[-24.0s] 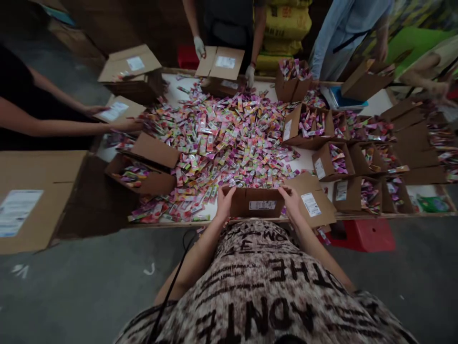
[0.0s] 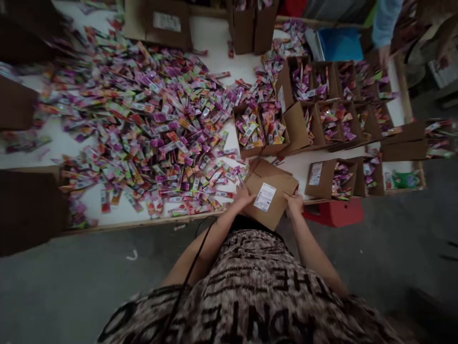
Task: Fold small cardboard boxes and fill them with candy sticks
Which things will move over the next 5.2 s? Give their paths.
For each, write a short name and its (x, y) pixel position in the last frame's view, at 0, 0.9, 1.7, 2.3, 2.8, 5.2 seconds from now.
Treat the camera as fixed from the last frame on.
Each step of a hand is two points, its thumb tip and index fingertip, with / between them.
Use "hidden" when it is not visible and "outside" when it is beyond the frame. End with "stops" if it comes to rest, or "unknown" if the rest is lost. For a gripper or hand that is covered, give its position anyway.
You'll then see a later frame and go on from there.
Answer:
small cardboard box with label: (267, 195) (229, 196) (217, 189) (219, 188) (227, 188) (196, 190)
left hand: (258, 195)/(249, 185) (180, 205)/(175, 204) (173, 211)/(177, 190) (182, 212)/(187, 203) (206, 207)/(205, 199) (164, 191)/(168, 191)

